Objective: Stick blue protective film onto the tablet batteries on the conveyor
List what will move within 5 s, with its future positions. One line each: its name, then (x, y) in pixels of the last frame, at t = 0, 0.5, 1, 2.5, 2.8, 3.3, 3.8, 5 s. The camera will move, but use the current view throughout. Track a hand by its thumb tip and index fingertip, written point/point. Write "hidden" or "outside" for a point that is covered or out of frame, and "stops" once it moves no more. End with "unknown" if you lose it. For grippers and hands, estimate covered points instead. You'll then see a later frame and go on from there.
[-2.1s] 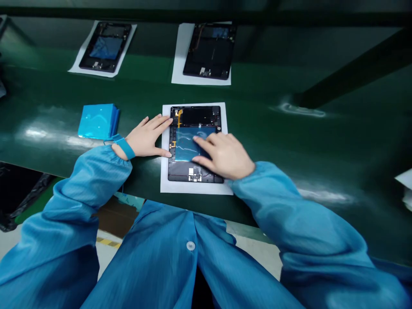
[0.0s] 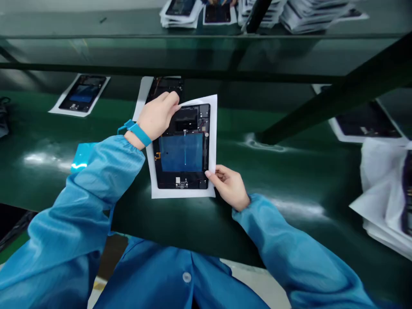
black tablet chassis on white paper: (183, 146) (216, 83) (131, 125) stops
black tablet chassis on white paper: (162, 89) (156, 98) (148, 95) (180, 181) stops
blue protective film: hidden hidden hidden (143, 184) (147, 191) (72, 137) (85, 161) (155, 210)
pale blue backing sheet: hidden hidden hidden hidden hidden (126, 227) (109, 237) hidden
left hand: (178, 103)/(179, 104) (138, 105)/(130, 104) (130, 101)/(125, 99) (133, 180)/(130, 184) (146, 195)/(140, 199) (58, 147)/(57, 151) (63, 170)/(62, 173) (151, 198)/(152, 187)
right hand: (206, 171)/(205, 173) (228, 104)/(228, 115) (195, 131)/(194, 129) (143, 206)/(151, 180) (146, 204)/(150, 193) (138, 234)/(148, 227) (96, 237)/(101, 237) (166, 208)/(160, 215)

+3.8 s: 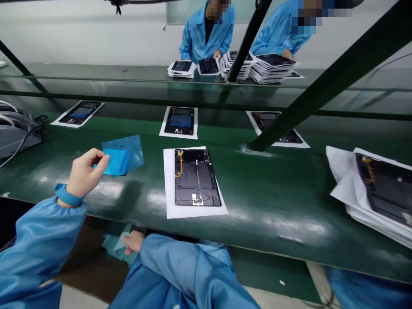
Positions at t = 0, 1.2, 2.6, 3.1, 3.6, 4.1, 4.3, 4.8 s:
blue protective film: (124, 154) (182, 189) (203, 177) (206, 179) (205, 178) (204, 178) (203, 178) (201, 177)
left hand: (109, 158)/(105, 162) (179, 180)/(180, 171) (180, 192)/(176, 191) stops
right hand: (110, 239)/(113, 242) (191, 189)/(186, 195) (211, 176)/(214, 176) (212, 179)/(214, 177) (212, 179)/(214, 177) (211, 178)/(213, 177) (210, 177)/(212, 176) (208, 175)/(212, 176)

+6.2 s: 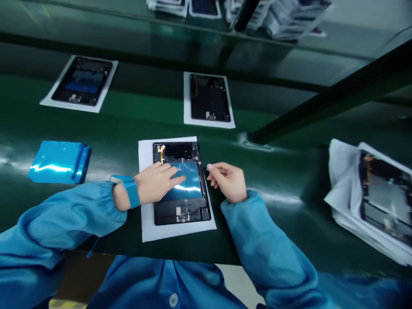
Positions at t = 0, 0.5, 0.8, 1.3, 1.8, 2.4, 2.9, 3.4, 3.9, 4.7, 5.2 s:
black tablet chassis on white paper: (180, 182) (178, 181) (178, 182) (179, 180) (180, 180) (179, 179) (174, 179) (172, 160) (212, 91) (199, 103) (199, 103)
black tablet chassis on white paper: (209, 98) (209, 98) (209, 98) (209, 98) (209, 98) (209, 98) (209, 98) (209, 98) (158, 87) (148, 84) (156, 157)
blue protective film: (182, 179) (182, 182) (178, 183) (178, 181) (179, 182) (180, 181) (176, 177) (174, 161) (212, 97) (199, 103) (199, 103)
left hand: (170, 181)/(184, 176) (174, 179)/(192, 169) (159, 191)/(157, 156) (161, 195)/(157, 157) (161, 196)/(156, 156) (161, 189)/(157, 156) (176, 139)/(171, 135) (168, 111)/(165, 115) (133, 100)/(123, 96) (131, 90)/(123, 89) (125, 158)/(121, 155)
right hand: (207, 165)/(207, 170) (206, 168)/(205, 171) (178, 205)/(174, 186) (167, 206)/(164, 179) (171, 219)/(169, 191) (199, 212)/(195, 191) (195, 176)/(194, 162) (203, 174)/(197, 172) (232, 101)/(229, 106) (182, 131)/(179, 127) (174, 157)/(173, 163)

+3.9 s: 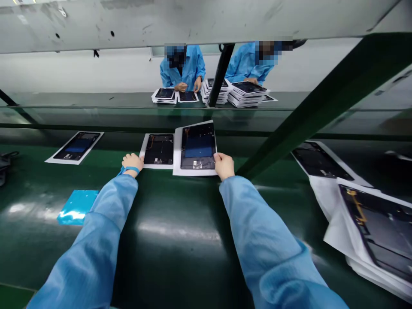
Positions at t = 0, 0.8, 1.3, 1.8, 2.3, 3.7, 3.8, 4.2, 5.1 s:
black tablet chassis on white paper: (198, 148) (189, 156) stops
black tablet chassis on white paper: (158, 149) (152, 148) (154, 199) (162, 220) (173, 246) (175, 237) stops
blue protective film: (198, 152) (188, 157) stops
blue protective film: hidden hidden hidden (88, 205) (87, 207) (71, 200) (76, 203) (99, 253) (156, 252)
left hand: (143, 157)/(136, 155) (141, 151)/(137, 151) (132, 200)/(130, 198) (100, 208)/(98, 205) (95, 209)/(96, 205) (59, 214)/(58, 218) (60, 219)/(59, 223) (92, 262)/(90, 269) (140, 231)/(142, 221)
right hand: (212, 154)/(212, 157) (176, 177)/(175, 174) (166, 198)/(168, 204) unknown

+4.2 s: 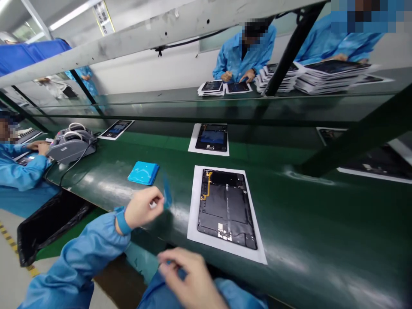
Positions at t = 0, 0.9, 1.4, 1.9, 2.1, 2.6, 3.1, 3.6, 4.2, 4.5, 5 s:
black tablet chassis on white paper: (225, 206) (225, 206) (227, 199) (226, 190) stops
blue protective film: (167, 194) (215, 203) (231, 190) (236, 199) stops
left hand: (162, 199)/(160, 203) (202, 183)/(202, 177) (201, 212)/(200, 204) (204, 206)/(202, 205) (205, 204)/(202, 206) (204, 205)/(203, 205) stops
right hand: (156, 275)/(157, 256) (229, 196)/(227, 196) (243, 186)/(248, 192) (243, 196)/(250, 198) stops

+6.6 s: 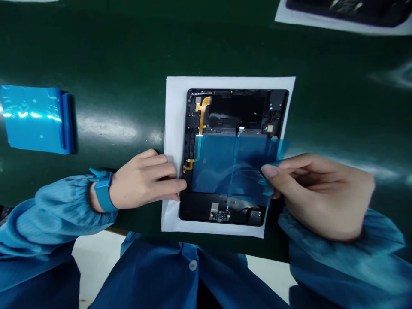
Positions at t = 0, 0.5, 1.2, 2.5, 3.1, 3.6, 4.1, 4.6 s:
black tablet chassis on white paper: (230, 158) (230, 158) (231, 158) (234, 176) (239, 180) (235, 176) (236, 172) (240, 172)
blue protective film: (236, 165) (236, 165) (237, 164) (221, 176) (240, 178) (234, 173) (237, 174) (238, 178)
left hand: (183, 197)/(182, 184) (183, 197)/(182, 184) (181, 201)/(184, 184) (195, 195)/(206, 121) (198, 196)/(208, 120) (196, 195)/(204, 118) (252, 90)/(244, 70) (245, 93)/(236, 90)
right hand: (257, 169)/(269, 168) (258, 169)/(271, 169) (257, 172)/(272, 168) (208, 191)/(209, 146) (210, 232)/(211, 187) (257, 220)/(254, 176) (286, 202)/(295, 180) (276, 203)/(291, 182)

